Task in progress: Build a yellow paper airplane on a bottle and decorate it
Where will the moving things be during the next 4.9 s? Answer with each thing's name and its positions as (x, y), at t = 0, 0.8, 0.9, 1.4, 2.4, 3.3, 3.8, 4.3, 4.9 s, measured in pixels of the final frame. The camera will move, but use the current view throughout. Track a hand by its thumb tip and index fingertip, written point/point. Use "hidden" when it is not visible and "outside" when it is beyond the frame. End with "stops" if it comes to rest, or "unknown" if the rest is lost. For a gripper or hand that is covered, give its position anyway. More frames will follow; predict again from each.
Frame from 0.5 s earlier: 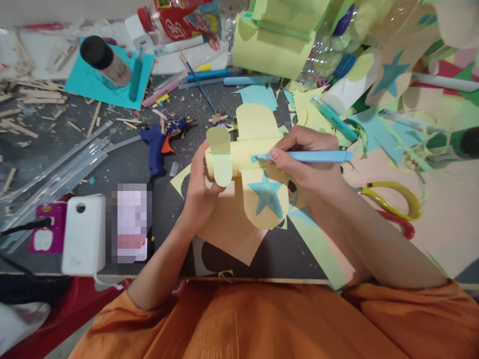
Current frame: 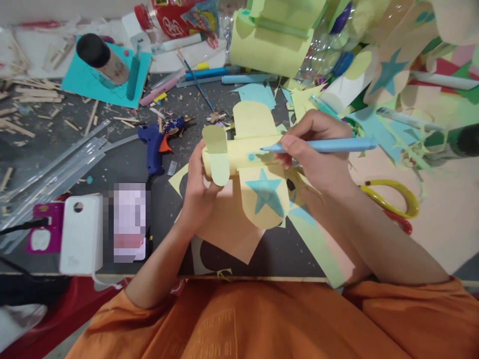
light blue marker: (319, 147) (308, 151) (308, 152) (302, 162) stops
right hand: (271, 136)/(291, 152) (267, 146)/(282, 158) (267, 148)/(282, 159) (266, 156)/(280, 167) (269, 155)/(283, 168) (268, 155)/(280, 166) (268, 155)/(281, 164) (272, 152)/(280, 165) (269, 154)/(283, 168)

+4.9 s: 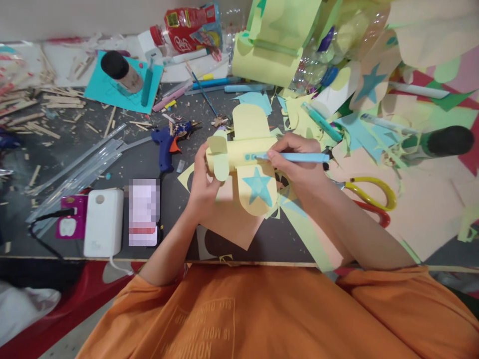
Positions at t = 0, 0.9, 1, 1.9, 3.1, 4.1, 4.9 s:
light blue marker: (292, 157) (306, 154) (305, 155) (297, 158) (300, 159) (309, 154) (302, 154)
right hand: (264, 153)/(276, 165) (276, 148)/(285, 159) (274, 151)/(283, 160) (268, 156)/(278, 165) (269, 156)/(281, 166) (280, 144)/(288, 158) (274, 148)/(284, 161)

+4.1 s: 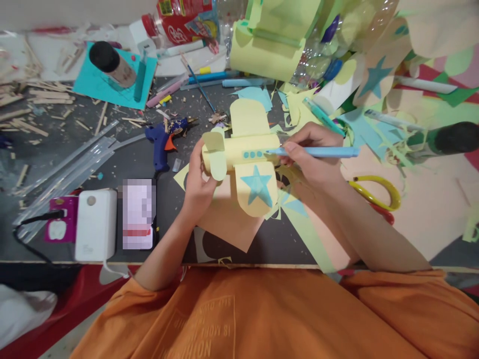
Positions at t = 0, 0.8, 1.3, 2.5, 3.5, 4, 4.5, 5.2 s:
right hand: (282, 142)/(289, 156) (275, 146)/(285, 160) (269, 150)/(284, 160) (270, 148)/(287, 159) (273, 144)/(288, 156) (274, 144)/(287, 156) (273, 145)/(286, 156) (282, 142)/(288, 155)

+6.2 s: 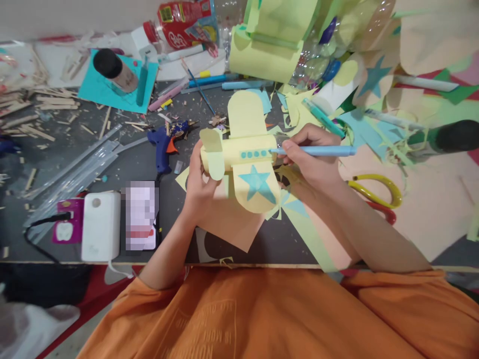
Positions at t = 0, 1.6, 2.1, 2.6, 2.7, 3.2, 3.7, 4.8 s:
light blue marker: (313, 151) hidden hidden (317, 147) (317, 148) (318, 146) (320, 144) (317, 148)

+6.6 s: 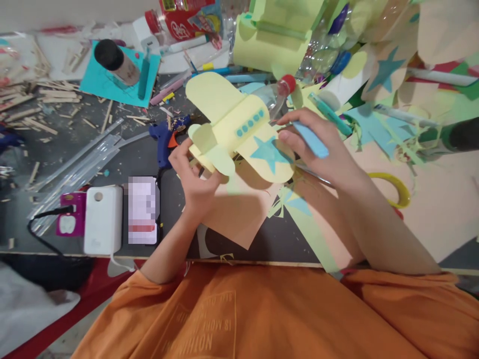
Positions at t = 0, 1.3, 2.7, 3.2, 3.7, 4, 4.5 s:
yellow paper and bottle airplane: (241, 123) (274, 130) (259, 136) (262, 140) stops
light blue marker: (307, 137) (341, 142) (334, 142) (336, 177) (357, 210) (291, 184) (299, 190)
scissors with yellow and red handles: (363, 185) (363, 185) (363, 185) (354, 181) (359, 172) stops
left hand: (225, 168)/(195, 141) (222, 158)/(233, 148) (255, 162)/(266, 167) (256, 167)/(263, 168) (255, 167)/(268, 172) (257, 170)/(268, 177) (253, 192)/(262, 174)
right hand: (276, 134)/(277, 132) (319, 148)/(315, 151) (299, 140)/(305, 124) (315, 178)/(318, 163) (314, 196)/(290, 171) (267, 177)/(267, 171) (275, 181)/(268, 182)

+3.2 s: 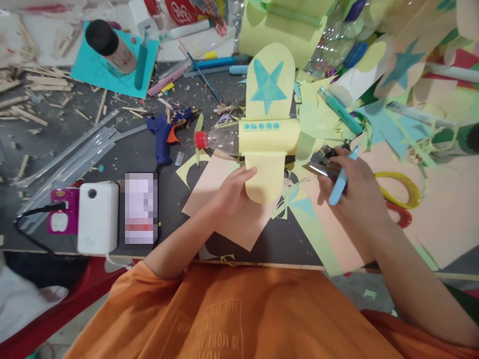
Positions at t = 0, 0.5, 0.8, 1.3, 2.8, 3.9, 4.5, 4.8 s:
yellow paper and bottle airplane: (267, 137) (267, 137) (266, 137) (267, 136) (267, 136) (267, 135) (258, 128) (259, 129)
light blue marker: (343, 177) (372, 215) (298, 185) (307, 191) (288, 189) (311, 185) (317, 181) (315, 179)
scissors with yellow and red handles: (363, 182) (371, 173) stops
left hand: (260, 165)/(267, 166) (260, 166)/(272, 171) (261, 168)/(273, 175) (257, 191)/(266, 173) (259, 192)/(268, 173) (259, 191)/(268, 171) (253, 189)/(260, 177) (256, 187)/(260, 177)
right hand: (321, 178)/(324, 163) (325, 198)/(297, 171) (273, 176)/(272, 169) (281, 181)/(273, 181) (269, 184)/(268, 184) (290, 173)/(293, 183) (293, 175)/(289, 167) (290, 174)/(288, 168)

